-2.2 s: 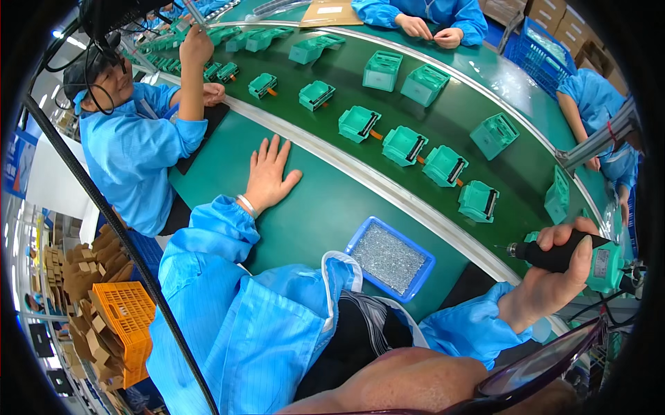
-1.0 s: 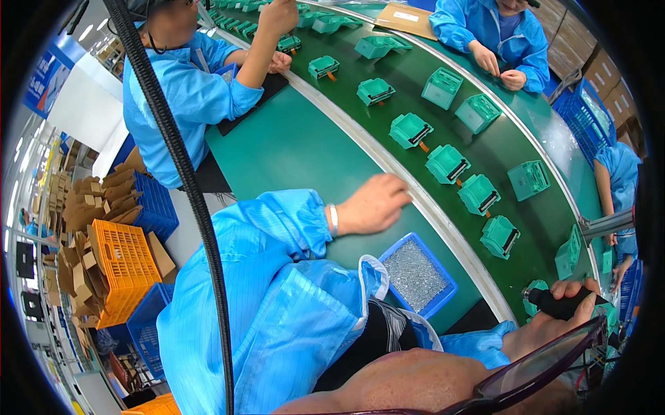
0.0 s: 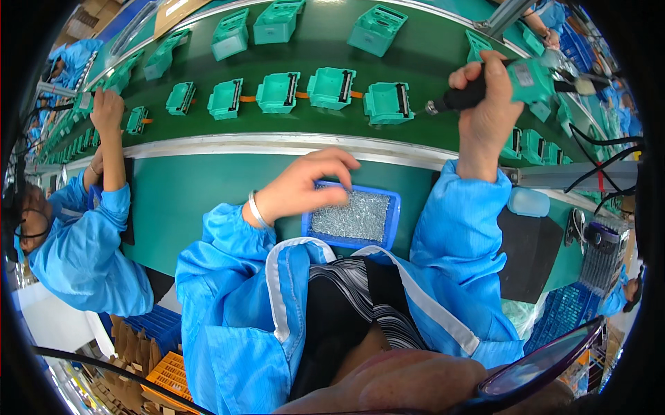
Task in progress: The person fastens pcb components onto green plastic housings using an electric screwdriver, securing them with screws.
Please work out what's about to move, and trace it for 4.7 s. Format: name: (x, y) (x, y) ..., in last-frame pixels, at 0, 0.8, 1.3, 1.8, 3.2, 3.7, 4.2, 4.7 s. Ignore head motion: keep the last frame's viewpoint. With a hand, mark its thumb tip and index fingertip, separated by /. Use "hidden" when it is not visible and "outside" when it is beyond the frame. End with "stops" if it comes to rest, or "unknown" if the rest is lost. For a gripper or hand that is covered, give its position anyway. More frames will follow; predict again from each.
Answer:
green and black electric screwdriver: (499, 86) (466, 78) (461, 68) (500, 117) (498, 134) (519, 125) (522, 125) (525, 125)
left hand: (345, 202)/(348, 190) (378, 229)/(375, 215) (380, 222)/(379, 211) (380, 194)/(373, 184) (360, 153)/(338, 106) (127, 93)/(106, 90) (152, 50)/(131, 45) (168, 44)/(147, 36)
right hand: (493, 57)/(483, 53) (450, 55)/(448, 53) (436, 48)/(436, 50) (530, 117)/(475, 85) (537, 141)/(485, 99) (549, 128)/(507, 91) unknown

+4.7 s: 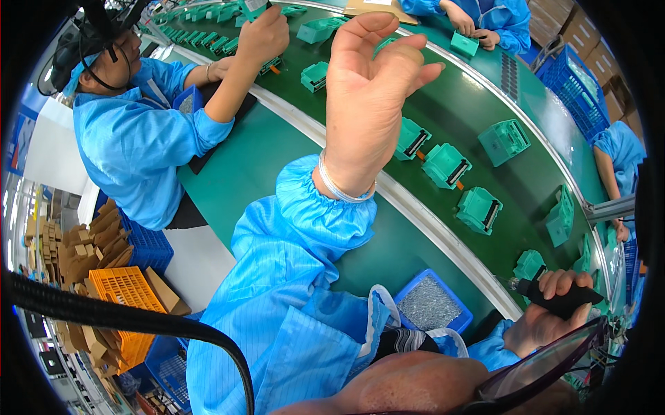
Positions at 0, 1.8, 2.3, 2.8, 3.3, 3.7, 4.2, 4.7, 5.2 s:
green and black electric screwdriver: (570, 298) (577, 293) (584, 287) (580, 286) (577, 281) (575, 281) (571, 288) (566, 323) (562, 319)
left hand: (418, 54)/(390, 21) (436, 317)/(467, 296) (424, 322)/(435, 318) (428, 319)/(435, 317) (430, 325)/(436, 321) (432, 330)/(438, 324) (443, 327)/(451, 320) (476, 291)/(475, 288) (487, 307)/(486, 293)
right hand: (586, 311)/(579, 273) (595, 309)/(591, 286) (597, 283)/(592, 264) (593, 273)/(588, 269) (589, 269)/(583, 266) (586, 268)/(577, 264) (581, 280)/(579, 266) (578, 324)/(574, 299) (577, 321)/(570, 296)

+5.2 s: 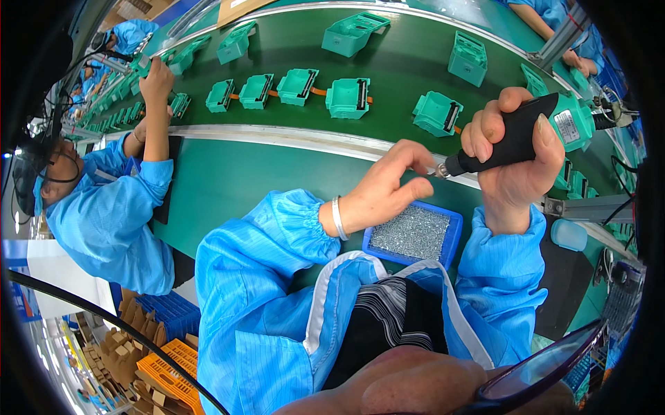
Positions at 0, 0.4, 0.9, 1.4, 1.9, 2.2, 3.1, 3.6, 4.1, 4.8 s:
green and black electric screwdriver: (525, 133) (557, 119) (574, 133) (576, 132) (560, 124) (551, 122) (546, 124) (544, 126) (569, 149) (570, 187)
left hand: (432, 186)/(428, 175) (437, 255)/(443, 236) (442, 246)/(442, 234) (440, 260)/(444, 244) (436, 251)/(443, 238) (439, 253)/(442, 237) (455, 242)/(453, 232) (459, 242)/(457, 231) (463, 224)/(461, 217) (477, 211)/(472, 209)
right hand: (550, 121)/(508, 97) (569, 102)/(544, 87) (588, 116)/(571, 104) (584, 112)/(569, 99) (569, 98)/(556, 96) (556, 94)/(546, 97) (548, 102)/(537, 102) (545, 108)/(536, 103) (592, 147)/(561, 118) (600, 211)/(572, 168)

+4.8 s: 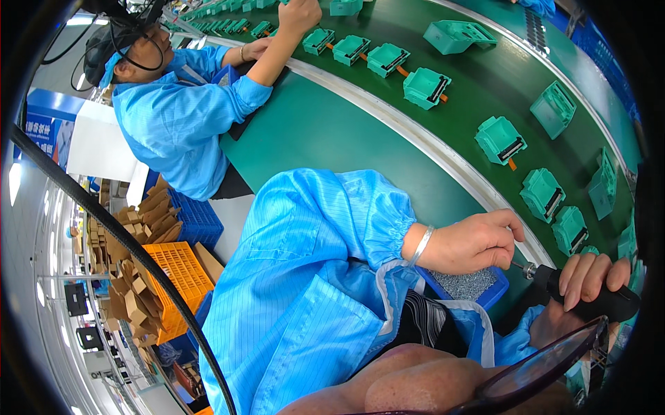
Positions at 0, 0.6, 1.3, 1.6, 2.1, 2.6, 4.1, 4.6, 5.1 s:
green and black electric screwdriver: (597, 298) (596, 301) (613, 278) (617, 275) (633, 242) (626, 230) hidden hidden hidden
left hand: (505, 266)/(502, 262) (507, 276)/(502, 272) (480, 305)/(484, 293) (467, 295)/(471, 287) (449, 281)/(460, 275) (457, 280)/(466, 275) (478, 293)/(479, 284) (483, 301)/(485, 291) (507, 302)/(507, 283)
right hand: (607, 343)/(609, 280) (604, 350)/(608, 287) (631, 279)/(624, 241) unknown

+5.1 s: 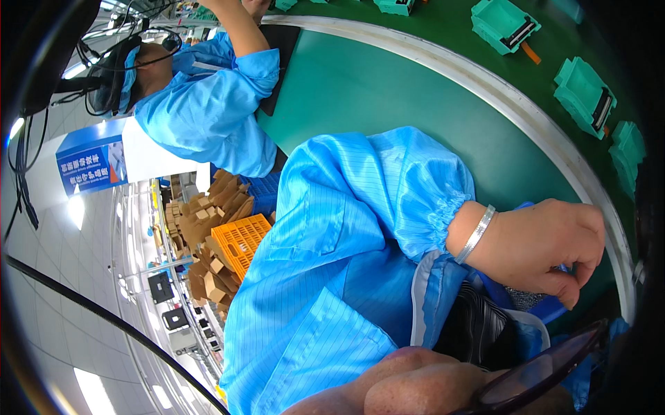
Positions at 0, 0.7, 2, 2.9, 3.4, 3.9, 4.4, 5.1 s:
left hand: (561, 314)/(567, 289) (566, 311)/(567, 294) (528, 306)/(549, 294) (517, 281)/(532, 271) (515, 284)/(531, 270) (514, 286)/(531, 275) (516, 289)/(532, 277) (554, 289)/(559, 274)
right hand: (577, 300)/(582, 287) (569, 312)/(569, 293) unknown

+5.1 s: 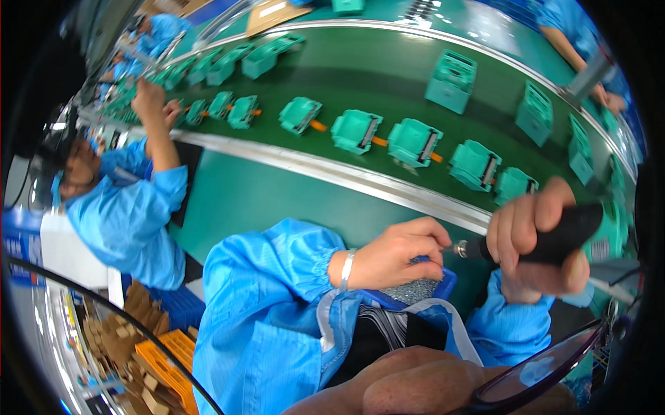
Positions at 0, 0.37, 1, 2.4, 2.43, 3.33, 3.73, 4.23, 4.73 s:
green and black electric screwdriver: (561, 237) (566, 252) (566, 252) (570, 176) (570, 176) (567, 173) (562, 174) stops
left hand: (437, 276)/(433, 264) (445, 270)/(443, 261) (443, 273)/(453, 254) (425, 291)/(432, 282) (425, 291)/(432, 281) (437, 297)/(441, 285) (442, 297)/(442, 286) (449, 293)/(448, 283) (454, 293)/(453, 283)
right hand: (592, 269)/(548, 205) (597, 295)/(562, 228) (593, 303)/(557, 225) (572, 162)/(558, 151) stops

